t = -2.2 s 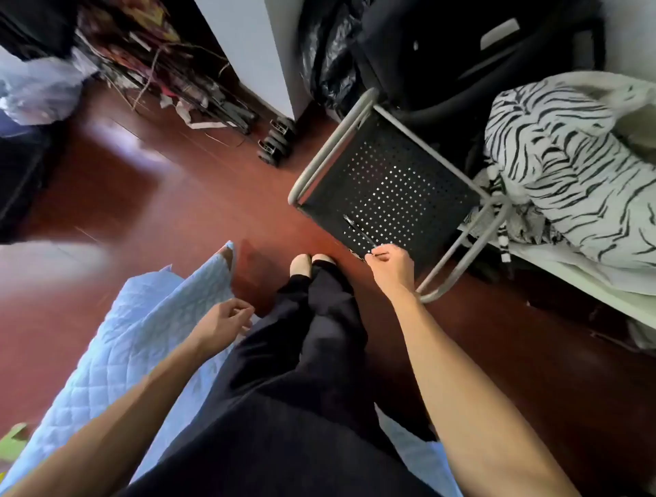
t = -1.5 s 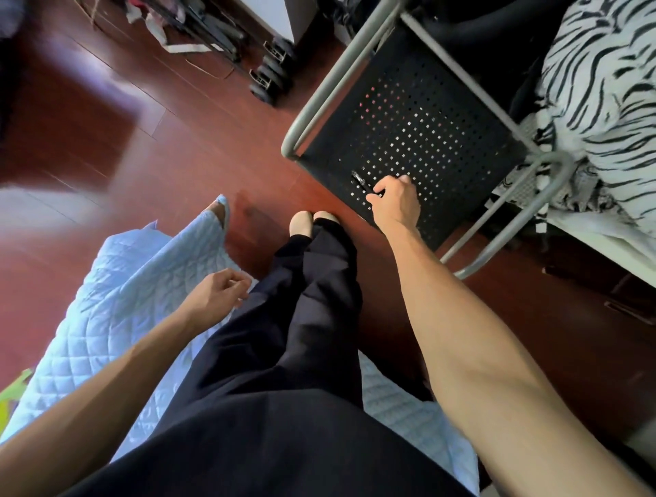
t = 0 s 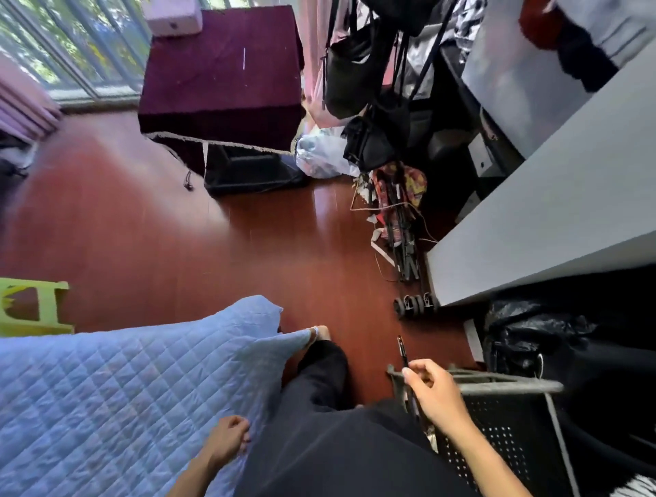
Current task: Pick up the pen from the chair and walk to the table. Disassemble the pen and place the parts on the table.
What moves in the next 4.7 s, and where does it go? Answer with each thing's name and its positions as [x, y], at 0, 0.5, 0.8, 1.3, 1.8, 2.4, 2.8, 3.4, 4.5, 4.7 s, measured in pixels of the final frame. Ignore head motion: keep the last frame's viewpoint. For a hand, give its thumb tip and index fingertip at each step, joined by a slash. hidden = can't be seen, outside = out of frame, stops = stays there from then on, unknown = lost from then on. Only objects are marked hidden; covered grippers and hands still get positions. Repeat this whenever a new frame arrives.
black pen barrel: [410, 384] [363, 248] [341, 186] [286, 124] [240, 80] [229, 44] [210, 32] [203, 71] [210, 78] [210, 77]
clear pen cap with clip: [402, 348] [352, 223] [327, 166] [270, 110] [231, 66] [222, 31] [207, 20] [204, 62] [210, 74] [211, 73]
left hand: [242, 433]/[244, 442] [263, 258]/[268, 260] [239, 223]/[246, 229] [205, 235]/[208, 233] [162, 138]/[166, 138] [153, 105]/[156, 104] [157, 76]/[159, 76] [204, 67]/[210, 71] [209, 78]/[215, 86] [210, 75]/[215, 78]
right hand: [404, 374]/[405, 373] [359, 247]/[358, 244] [336, 187]/[335, 184] [283, 128]/[280, 125] [241, 84]/[238, 81] [230, 48]/[228, 45] [211, 35]/[211, 35] [208, 78]/[206, 75] [215, 78]/[214, 81] [217, 80]/[215, 84]

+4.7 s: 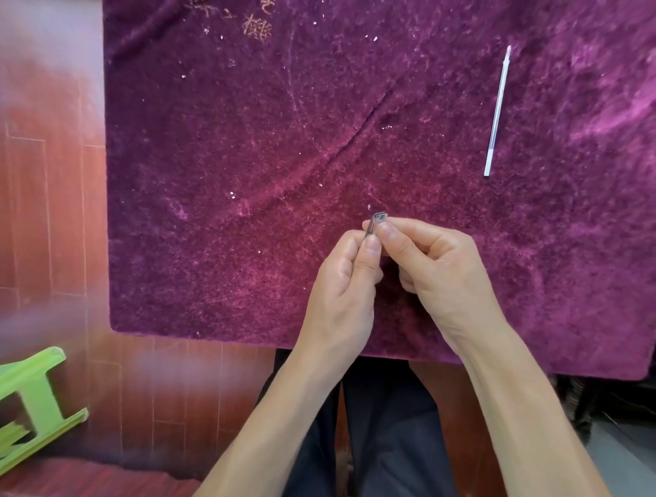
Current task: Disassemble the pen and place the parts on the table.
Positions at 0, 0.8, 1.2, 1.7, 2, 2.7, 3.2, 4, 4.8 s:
black pen barrel: [369, 240] [376, 226] [347, 217] [326, 203] [327, 205] [353, 209] [380, 223] stops
clear pen cap with clip: [376, 222] [384, 204] [374, 110] [347, 73] [343, 69] stops
small metal pen tip cone: hidden hidden [348, 203] [326, 188] [326, 191] [358, 187] [387, 204] stops
left hand: [373, 236]/[395, 260] [389, 222]/[399, 237] [351, 218]/[360, 220] [325, 205]/[336, 199] [328, 207]/[338, 202] [355, 217]/[363, 207] [382, 227]/[384, 219] [372, 231]/[380, 230] [378, 232]/[390, 231]
right hand: [388, 234]/[372, 228] [397, 212]/[379, 212] [387, 98]/[378, 97] [356, 52]/[351, 52] [351, 53]/[347, 43] [381, 171]/[373, 174] [387, 199]/[385, 207] [390, 199]/[384, 203] [392, 195]/[384, 199]

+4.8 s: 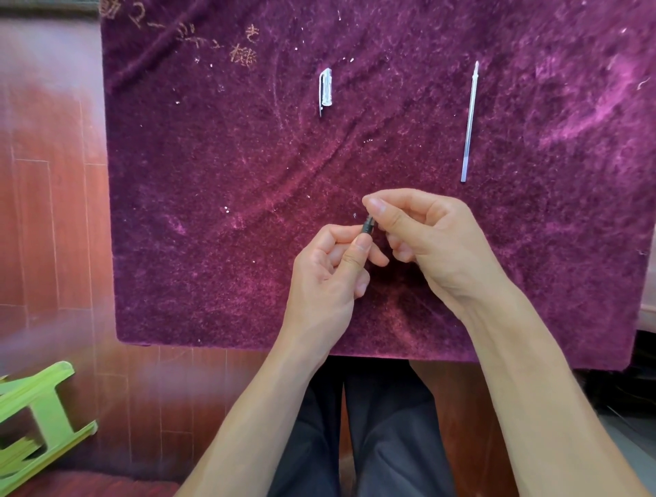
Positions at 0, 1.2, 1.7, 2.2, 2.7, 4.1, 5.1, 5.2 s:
black pen barrel: [366, 231] [365, 233] [364, 238] [360, 240] [352, 232] [334, 194] [381, 240] [381, 242]
small metal pen tip cone: [371, 216] [369, 218] [369, 223] [365, 225] [364, 197] [343, 89] stops
left hand: [362, 239]/[373, 237] [360, 242]/[371, 241] [360, 247]/[371, 246] [357, 247]/[368, 246] [350, 241]/[357, 239] [330, 205]/[338, 204] [375, 251]/[382, 251] [376, 253]/[383, 253]
right hand: [372, 204]/[366, 208] [373, 208]/[367, 217] [372, 215]/[363, 222] [366, 214]/[357, 220] [370, 186]/[365, 192] [357, 86]/[353, 73] [396, 193]/[391, 200] [399, 176]/[394, 186]

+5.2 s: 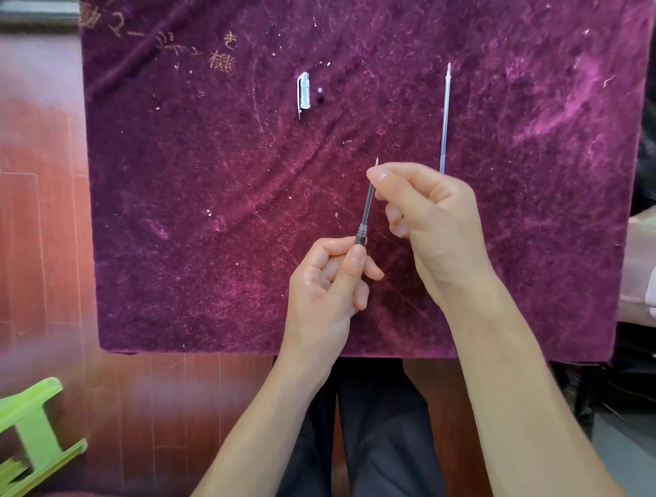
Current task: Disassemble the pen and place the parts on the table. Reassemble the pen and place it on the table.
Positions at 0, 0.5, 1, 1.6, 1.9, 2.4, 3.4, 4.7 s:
black pen barrel: [361, 240] [358, 237] [381, 207] [399, 186] [402, 184] [387, 185] [348, 189] [335, 209]
thin pen ink refill: [368, 207] [400, 138] [525, 106] [544, 76] [537, 86] [467, 94] stops
thin pen ink refill: [446, 122] [446, 122] [446, 122] [446, 122] [446, 122] [446, 122] [445, 124] [380, 156]
left hand: [356, 250]/[364, 251] [353, 246]/[361, 249] [378, 216]/[386, 220] [397, 193]/[402, 200] [401, 192]/[406, 199] [386, 191]/[391, 199] [345, 196]/[352, 197] [332, 219]/[339, 217]
right hand: [376, 174]/[371, 184] [420, 92]/[411, 104] [501, 77]/[495, 89] [510, 54]/[508, 63] [506, 67]/[505, 72] [467, 47]/[465, 59] [448, 64]/[452, 83] [419, 114]/[410, 129]

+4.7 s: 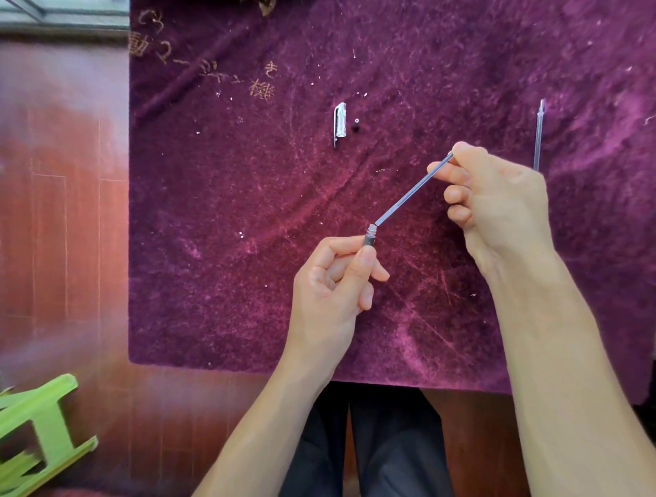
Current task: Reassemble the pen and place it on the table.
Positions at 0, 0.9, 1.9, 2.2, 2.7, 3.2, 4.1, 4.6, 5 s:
black pen barrel: [369, 241] [375, 246] [352, 231] [350, 225] [348, 221] [355, 219] [363, 224] [365, 229] [366, 233]
small metal pen tip cone: [357, 122] [357, 122] [357, 122] [357, 122] [357, 122] [376, 159] [369, 201] [371, 210] [371, 212]
thin pen ink refill: [415, 189] [401, 181] [357, 212] [355, 205] [352, 201] [360, 198] hidden hidden hidden
left hand: [366, 251]/[373, 249] [372, 255]/[377, 254] [350, 241]/[359, 235] [349, 235]/[356, 230] [346, 231]/[353, 227] [353, 228]/[361, 224] [362, 235]/[369, 231] [364, 239]/[374, 234] [364, 242]/[373, 236]
right hand: [456, 147]/[447, 162] [428, 124]/[417, 138] [364, 208]/[355, 213] [385, 164]/[381, 157] [361, 124]/[360, 117] [379, 166]/[375, 158] [378, 199]/[363, 197] [380, 214]/[362, 211] [373, 220]/[368, 218]

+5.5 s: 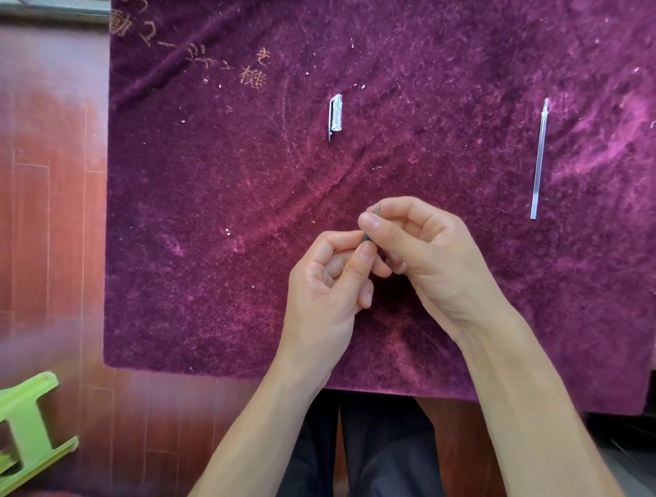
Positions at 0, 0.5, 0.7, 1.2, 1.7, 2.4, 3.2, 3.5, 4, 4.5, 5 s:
black pen barrel: [367, 239] [374, 244] [374, 240] [374, 239] [363, 235] [309, 226] [356, 244] [374, 258] [386, 253] [383, 250] [383, 257]
clear pen cap with clip: [336, 114] [336, 114] [336, 114] [336, 114] [336, 114] [334, 112] [382, 161] [398, 200] [401, 210] [393, 215] [391, 221]
small metal pen tip cone: [375, 216] [381, 222] [381, 221] [380, 215] [371, 213] [307, 202] [364, 212] [384, 232] hidden hidden hidden
left hand: [366, 246]/[375, 240] [374, 253]/[382, 246] [371, 252]/[381, 246] [369, 250]/[383, 248] [362, 249]/[369, 243] [309, 239]/[318, 229] [347, 258]/[358, 232] [364, 274]/[376, 251] [375, 271]/[387, 247] [373, 266]/[378, 256] [372, 273]/[381, 266]
right hand: [367, 221]/[365, 218] [376, 228]/[372, 225] [391, 220]/[368, 215] [387, 221]/[363, 222] [373, 214]/[365, 217] [314, 93]/[339, 88] [389, 154]/[385, 139] [407, 197]/[405, 180] [414, 208]/[411, 188] [407, 218]/[404, 199] [405, 228]/[406, 205]

